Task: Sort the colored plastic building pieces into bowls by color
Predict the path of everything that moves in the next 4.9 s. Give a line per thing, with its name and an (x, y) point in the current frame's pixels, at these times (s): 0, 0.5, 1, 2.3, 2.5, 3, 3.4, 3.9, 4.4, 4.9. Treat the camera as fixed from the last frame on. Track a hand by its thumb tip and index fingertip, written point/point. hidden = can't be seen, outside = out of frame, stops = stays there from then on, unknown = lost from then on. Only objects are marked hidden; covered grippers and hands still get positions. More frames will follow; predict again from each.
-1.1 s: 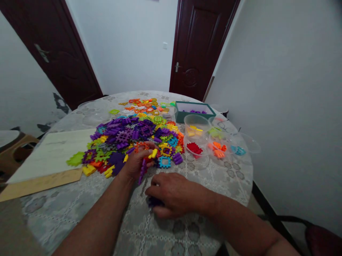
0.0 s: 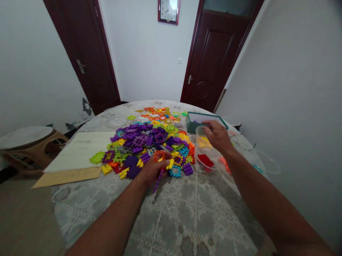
yellow ridged piece: (170, 164) (171, 164) (207, 142) hidden hidden hidden hidden hidden hidden hidden
orange square frame piece: (159, 156) (161, 156) (162, 157) (216, 148) (228, 150) hidden hidden hidden hidden hidden
flat purple toothed piece: (159, 181) (158, 182) (159, 184) (158, 183) (158, 180) (160, 178) (171, 174) hidden hidden hidden
yellow ridged piece: hidden hidden hidden (165, 166) (162, 163) (160, 164) (158, 164) (160, 162) stops
left hand: (172, 162)/(170, 158) (171, 164)/(171, 158) (174, 162)/(174, 158) (171, 167)/(174, 161) (167, 163)/(170, 157) (164, 157)/(166, 156) (162, 157)/(165, 155) (162, 166)/(166, 156) stops
right hand: (204, 129)/(201, 125) (170, 170)/(167, 162) (206, 144)/(205, 139) (224, 154)/(220, 152) (236, 156)/(232, 153) (179, 190)/(169, 177) (175, 185)/(170, 181) (189, 169)/(184, 169) (191, 150)/(186, 145) (166, 175)/(165, 158)

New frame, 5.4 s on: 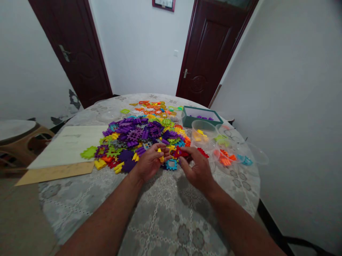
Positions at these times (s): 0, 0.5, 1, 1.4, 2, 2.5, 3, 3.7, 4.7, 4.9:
red toothed piece: (180, 153) (203, 152) (203, 152) hidden hidden hidden hidden hidden hidden hidden
yellow ridged piece: (161, 155) (166, 159) (177, 158) (201, 136) hidden hidden hidden hidden hidden hidden
purple ridged piece: (184, 162) (184, 162) (184, 162) (184, 162) hidden hidden hidden (176, 164) hidden hidden
yellow square frame piece: (173, 153) (173, 153) (173, 153) (173, 153) (174, 154) hidden hidden hidden (165, 161) (164, 161)
left hand: (165, 154)/(165, 147) (169, 150)/(172, 153) (176, 162)/(176, 156) (174, 158)/(172, 158) (174, 175)/(172, 151) (170, 170)/(165, 148) (166, 167)/(167, 150) (173, 169)/(175, 156) (168, 164)/(171, 154) (167, 163)/(171, 153)
right hand: (183, 159)/(180, 150) (216, 141)/(212, 137) (181, 163)/(177, 154) (204, 140)/(202, 134) (181, 157)/(175, 149) (172, 158)/(172, 147) (170, 161)/(163, 155) (182, 154)/(176, 151) (171, 164)/(169, 163) (171, 166)/(168, 159)

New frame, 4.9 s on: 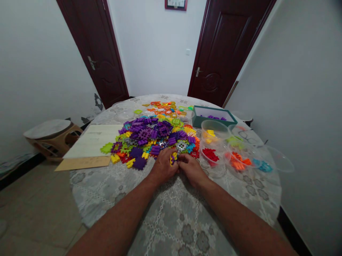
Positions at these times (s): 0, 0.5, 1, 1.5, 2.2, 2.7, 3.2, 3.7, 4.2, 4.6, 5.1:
blue square frame piece: hidden hidden (164, 158) (167, 162) (165, 163) (165, 166) (165, 166) (165, 166) (164, 166) (165, 165) (167, 163)
purple ridged piece: hidden hidden (166, 155) (171, 160) (189, 146) (209, 113) hidden hidden hidden hidden hidden
yellow square frame piece: (172, 160) (165, 156) hidden hidden hidden hidden hidden hidden hidden hidden hidden
blue square frame piece: hidden hidden (165, 145) (171, 147) (172, 150) (174, 153) (175, 153) (174, 153) (173, 154) (181, 150) (247, 139)
gray lattice piece: hidden hidden hidden hidden hidden hidden (178, 144) (193, 112) hidden hidden hidden
yellow ridged piece: (175, 155) (170, 149) (158, 143) (164, 145) (164, 146) (166, 148) (168, 149) (166, 148) (166, 148) (168, 149) (169, 147)
left hand: (174, 162)/(178, 153) (176, 157)/(174, 145) (167, 148)/(161, 141) (171, 150)/(166, 142) (171, 151)/(168, 145) (173, 153)/(171, 146) (173, 153)/(173, 147) (173, 153)/(173, 147) (173, 153)/(173, 147) (174, 152)/(173, 148) (175, 150)/(174, 147)
right hand: (177, 164)/(175, 158) (176, 158)/(176, 148) (183, 153)/(181, 148) (173, 166)/(169, 156) (193, 149)/(190, 149) (212, 114)/(210, 108) (182, 144)/(181, 145) (191, 112)/(192, 109) (177, 148)/(173, 146) (185, 151)/(183, 150) (255, 143)/(251, 136)

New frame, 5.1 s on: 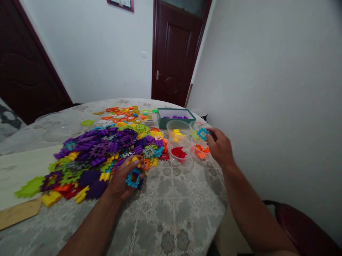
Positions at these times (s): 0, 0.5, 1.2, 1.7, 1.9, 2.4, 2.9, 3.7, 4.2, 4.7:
blue square frame piece: (134, 178) (136, 177) (141, 171) (225, 136) (227, 141) hidden hidden hidden hidden hidden
yellow square frame piece: hidden hidden hidden (131, 178) (132, 178) (136, 180) (138, 180) (137, 179) (138, 174) (135, 173)
yellow ridged piece: (135, 159) (134, 161) (133, 163) (138, 164) (140, 164) (146, 167) (157, 165) hidden hidden hidden
purple ridged piece: hidden hidden (132, 171) (135, 173) (137, 173) (141, 176) (143, 177) (141, 174) (158, 145) hidden
left hand: (142, 161)/(140, 157) (140, 159)/(139, 159) (130, 155)/(135, 158) (137, 163)/(141, 158) (140, 164)/(142, 159) (147, 167)/(148, 159) (150, 169)/(151, 161) (140, 158)/(148, 160) (140, 157)/(149, 160) (132, 154)/(145, 158)
right hand: (209, 135)/(206, 130) (221, 142)/(219, 138) (144, 179)/(143, 180) (222, 143)/(224, 144) (225, 146)/(229, 146) (171, 165)/(165, 157) (156, 166)/(150, 165) (142, 181)/(136, 168) (160, 149)/(156, 144) (164, 134)/(161, 132)

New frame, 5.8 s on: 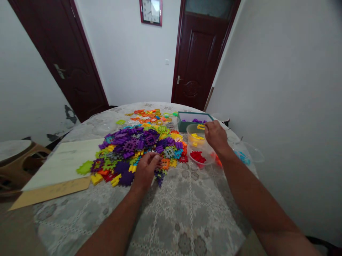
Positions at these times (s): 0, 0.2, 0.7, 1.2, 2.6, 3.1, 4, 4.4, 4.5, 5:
blue square frame piece: hidden hidden hidden hidden hidden hidden (171, 179) (171, 189) stops
handful of gray, green and purple pieces: hidden hidden hidden hidden hidden hidden (163, 166) (163, 165) (162, 165) (157, 163)
left hand: (161, 157)/(160, 157) (169, 167)/(167, 160) (170, 177)/(166, 156) (165, 174)/(159, 154) (165, 176)/(165, 157) (168, 173)/(165, 157) (164, 169)/(166, 159) (162, 167)/(165, 157) (160, 165)/(163, 157) (160, 162)/(160, 156)
right hand: (206, 127)/(203, 126) (192, 138)/(186, 135) (167, 146)/(169, 141) (160, 154)/(163, 151) (169, 158)/(166, 157) (170, 158)/(166, 157) (170, 158)/(167, 155) (169, 159)/(166, 155) (169, 159)/(166, 155) (172, 159)/(168, 152)

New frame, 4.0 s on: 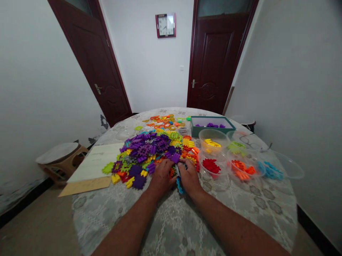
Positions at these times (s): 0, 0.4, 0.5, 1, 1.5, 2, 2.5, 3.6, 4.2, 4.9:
blue square frame piece: (180, 186) (179, 197) stops
purple ridged piece: (175, 158) (174, 157) (173, 157) (174, 165) (179, 194) stops
purple lattice piece: hidden hidden hidden hidden hidden hidden (179, 154) (207, 124) hidden hidden
blue square frame piece: hidden hidden hidden hidden (173, 172) (167, 167) (173, 173) (169, 165) (167, 168) (271, 147)
handful of gray, green and purple pieces: (173, 172) (173, 171) (172, 171) (167, 169) (165, 166) (162, 171) (169, 178) (166, 171) (165, 174) (171, 173)
left hand: (174, 175)/(176, 164) (172, 172)/(174, 163) (170, 171)/(173, 162) (170, 167)/(170, 161) (168, 165)/(167, 159) (164, 162)/(164, 158) (170, 168)/(173, 163) (164, 162)/(162, 159) (166, 162)/(164, 160) (170, 166)/(170, 160)
right hand: (180, 164)/(177, 160) (179, 165)/(175, 161) (179, 165)/(175, 160) (181, 165)/(178, 158) (176, 167)/(172, 161) (183, 160)/(179, 155) (184, 157)/(182, 154) (210, 126)/(211, 124) (174, 173)/(167, 168) (274, 151)/(272, 146)

